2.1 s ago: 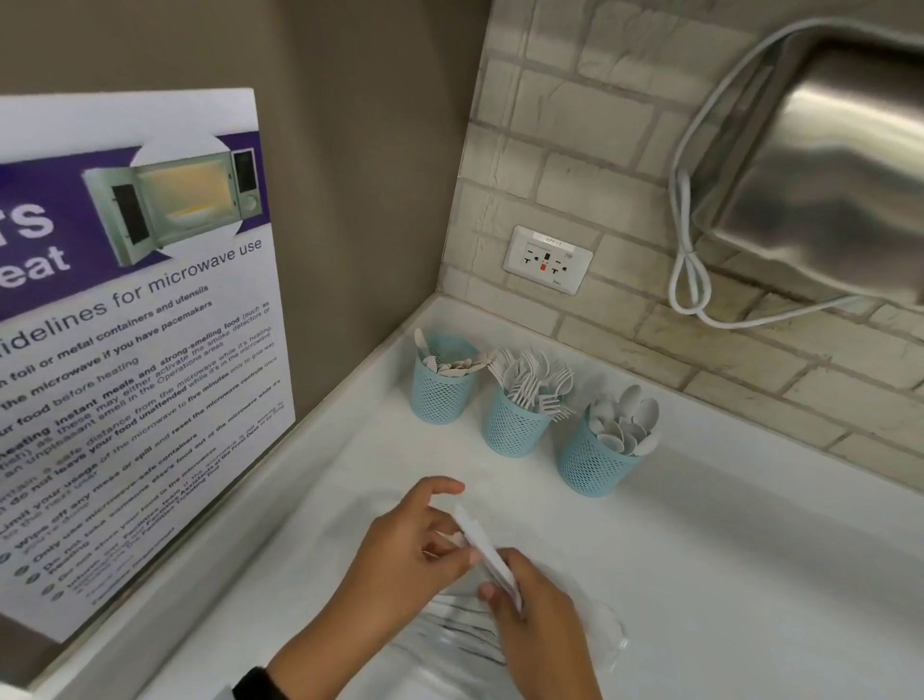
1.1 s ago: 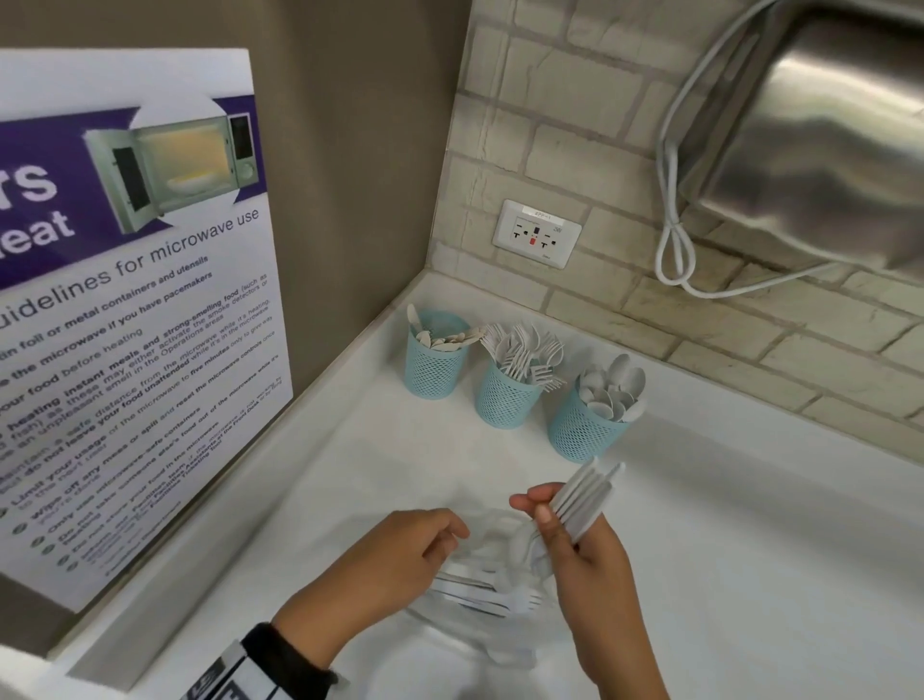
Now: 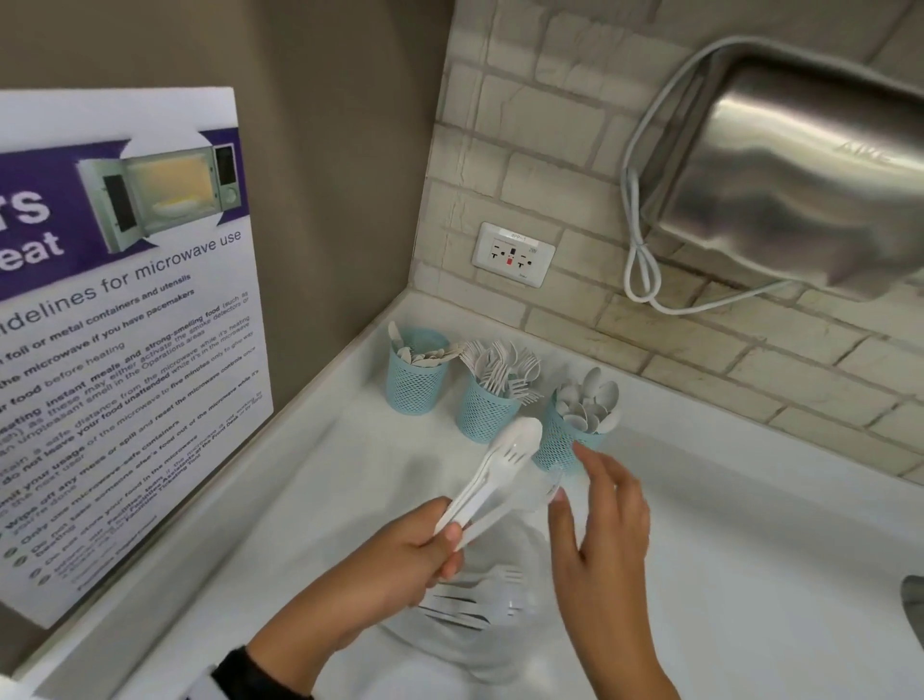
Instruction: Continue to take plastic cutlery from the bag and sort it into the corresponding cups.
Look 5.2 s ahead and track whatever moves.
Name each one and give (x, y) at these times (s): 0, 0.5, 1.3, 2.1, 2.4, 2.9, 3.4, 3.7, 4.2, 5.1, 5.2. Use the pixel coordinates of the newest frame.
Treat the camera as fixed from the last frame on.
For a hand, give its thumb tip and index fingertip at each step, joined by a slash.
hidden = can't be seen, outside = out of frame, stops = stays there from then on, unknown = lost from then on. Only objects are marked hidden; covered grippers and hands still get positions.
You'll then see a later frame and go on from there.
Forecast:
bunch of white plastic cutlery: (484, 483) (440, 443) (443, 441) (424, 438) (437, 435) (439, 436) (448, 455) (461, 450) (511, 462) (625, 400) (613, 401)
white plastic fork: (508, 508) (575, 442) (519, 383) hidden hidden hidden hidden hidden hidden hidden hidden
white plastic fork: hidden (447, 438) (451, 439) (510, 410) (567, 338) (523, 372) hidden hidden hidden hidden hidden
left hand: (456, 521)/(475, 535) (430, 486)/(438, 512) (432, 479)/(452, 488) (424, 474)/(433, 504) (431, 477)/(438, 510) (430, 479)/(444, 506) (427, 469)/(458, 498) (441, 478)/(469, 475) (481, 491)/(512, 522) (452, 491)/(476, 502) (451, 490)/(475, 502)
right hand: (549, 495)/(560, 444) (613, 414)/(593, 406) (541, 378)/(537, 359) (551, 368)/(558, 374) (602, 337)/(604, 338) (555, 365)/(545, 360) (483, 413)/(480, 403) (494, 414)/(485, 413) (502, 428)/(484, 429) (634, 378)/(631, 371) (630, 377)/(629, 367)

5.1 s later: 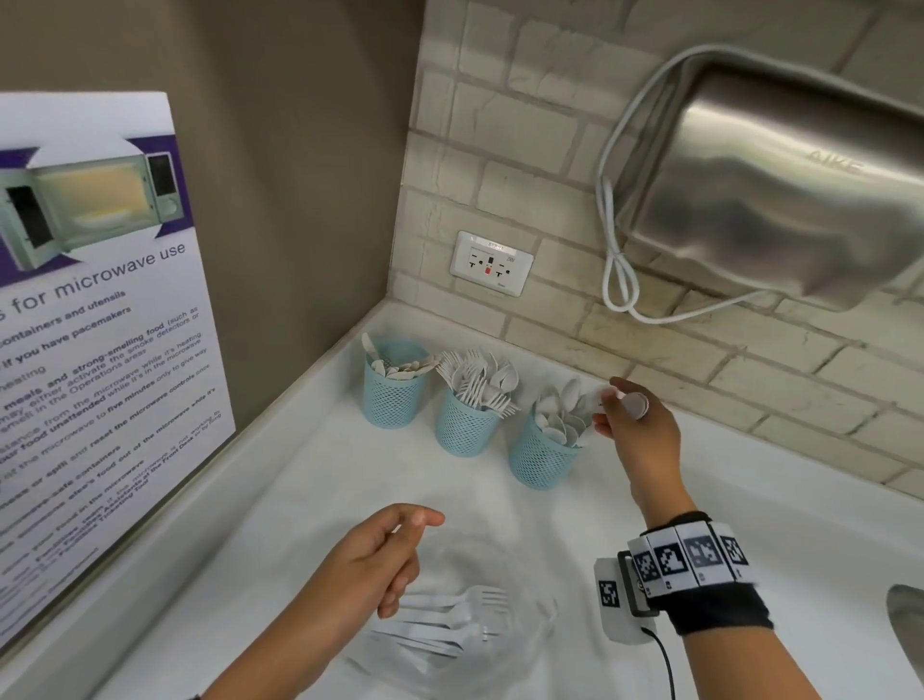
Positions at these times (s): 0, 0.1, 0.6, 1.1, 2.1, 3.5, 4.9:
clear plastic bag: (450, 613) (450, 613) (450, 613) (450, 612) (442, 578) (441, 591) (440, 597)
bunch of white plastic cutlery: (603, 413) (592, 413) (576, 414) hidden hidden hidden hidden
bunch of white plastic spoons and forks: hidden hidden (440, 614) (440, 614) (423, 539) (429, 589) (467, 545)
left hand: (419, 513)/(445, 524) (418, 513)/(443, 525) (400, 525)/(418, 529) (403, 606)/(400, 615) (390, 554)/(415, 484) (387, 572)/(415, 496) (405, 561)/(405, 511)
right hand: (611, 390)/(609, 383) (608, 389)/(607, 379) (618, 388)/(612, 364) (500, 484)/(477, 477) (428, 556)/(410, 513) (425, 604)/(432, 579) (465, 542)/(448, 524)

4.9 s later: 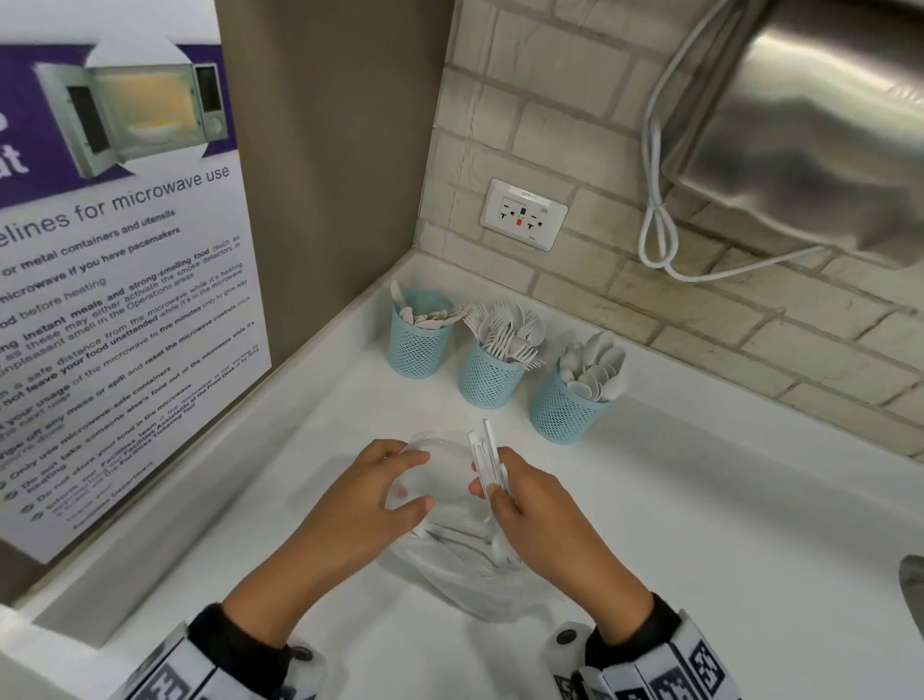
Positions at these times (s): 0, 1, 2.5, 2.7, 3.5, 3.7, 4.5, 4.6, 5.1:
bunch of white plastic spoons and forks: (492, 483) (471, 488) (432, 394) (415, 386) (413, 384) (419, 385) (432, 397) stops
white plastic fork: hidden (544, 456) (551, 384) (602, 330) (518, 337) hidden hidden hidden hidden
white plastic fork: hidden hidden (458, 420) (445, 410) (444, 411) (447, 418) (553, 333) (551, 332) (521, 334)
left hand: (434, 493)/(434, 449) (457, 471)/(485, 505) (429, 448)/(440, 457) (416, 441)/(433, 440) (417, 440)/(430, 445) (422, 440)/(437, 441) (416, 430)/(439, 454) (418, 431)/(444, 452) (426, 434)/(447, 437)
right hand: (491, 480)/(474, 463) (445, 513)/(433, 486) (603, 360)/(594, 364) (649, 325)/(647, 330) (526, 330)/(547, 309) (472, 372)/(469, 389) (582, 320)/(579, 300) (576, 317)/(574, 299) (550, 334)/(540, 328)

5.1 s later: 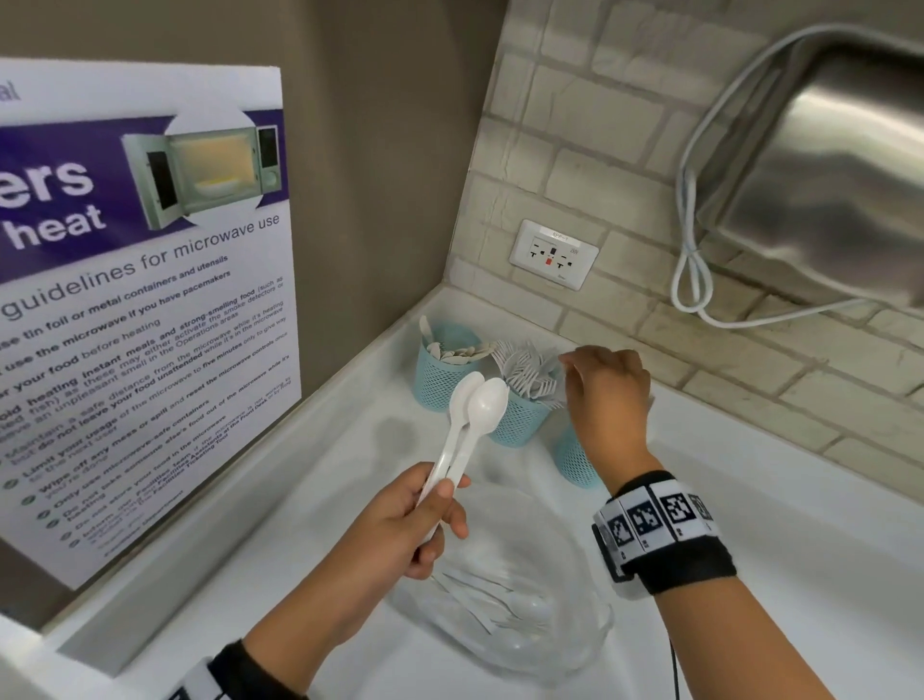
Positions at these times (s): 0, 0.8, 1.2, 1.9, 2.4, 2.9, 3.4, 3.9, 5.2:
bunch of white plastic spoons and forks: (462, 436) (451, 439) (462, 454) (475, 478) (482, 487) (478, 484) (473, 478) (471, 480) (459, 467)
pair of white plastic forks: hidden (486, 447) (499, 458) (526, 423) (542, 408) (597, 420) (587, 369) (565, 363) (535, 371)
left hand: (451, 478)/(472, 482) (447, 471)/(463, 481) (455, 487)/(473, 484) (453, 492)/(472, 498) (451, 501)/(468, 519) (436, 495)/(456, 516) (434, 491)/(454, 513) (431, 493)/(451, 514) (427, 486)/(449, 500)
right hand: (579, 376)/(568, 370) (523, 410)/(508, 399) (516, 422)/(506, 416) (495, 407)/(496, 399) (545, 370)/(536, 378) (657, 336)/(608, 356) (614, 349)/(625, 344) (591, 373)/(604, 316) (553, 375)/(541, 348)

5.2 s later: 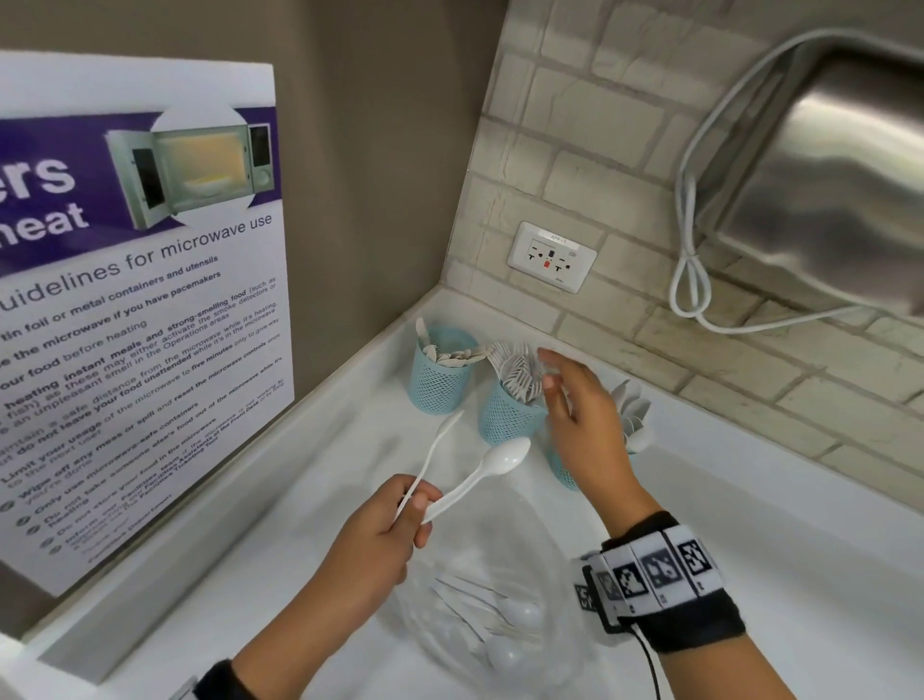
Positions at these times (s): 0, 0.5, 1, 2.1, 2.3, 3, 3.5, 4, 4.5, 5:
bunch of white plastic spoons and forks: (453, 472) (454, 474) (501, 487) (633, 418) (625, 421) hidden hidden hidden hidden hidden
bunch of white plastic spoons: hidden hidden hidden (493, 620) (493, 620) (493, 620) (506, 576) (518, 537) (468, 550) (458, 492)
left hand: (421, 491)/(443, 506) (430, 485)/(446, 488) (477, 515)/(511, 533) (453, 502)/(473, 506) (453, 500)/(470, 501) (425, 559)/(436, 483) (419, 565)/(445, 484) (436, 562)/(445, 489) (444, 471)/(506, 524) (451, 498)/(482, 508)
right hand: (549, 379)/(538, 352) (514, 459)/(498, 440) (512, 465)/(492, 456) (664, 407)/(667, 379) (675, 408)/(658, 395) (472, 516)/(450, 525) (450, 573)/(449, 548) (491, 502)/(483, 505) (421, 561)/(426, 530) (449, 550)/(419, 536)

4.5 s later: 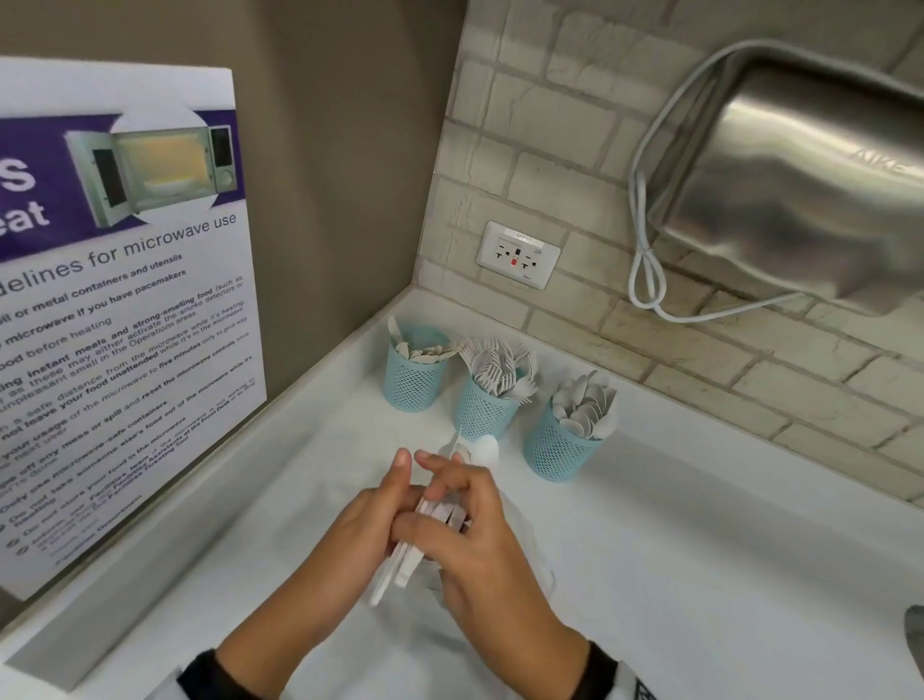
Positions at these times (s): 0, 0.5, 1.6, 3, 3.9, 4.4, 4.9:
bunch of white plastic spoons: (430, 520) (423, 470) (447, 474) (390, 438) (443, 442) (455, 455) (464, 462)
white plastic knife: hidden (423, 456) (424, 452) (452, 343) (435, 346) hidden hidden
left hand: (413, 456)/(473, 504) (422, 484)/(453, 493) (425, 480)/(454, 476) (396, 471)/(388, 489) (436, 470)/(437, 501) (436, 491)/(454, 498) (442, 489)/(465, 491)
right hand: (392, 542)/(396, 512) (418, 530)/(390, 519) (465, 443)/(475, 419) (496, 335)/(485, 320) (479, 431)/(483, 445) (489, 427)/(497, 440) (473, 432)/(478, 430)

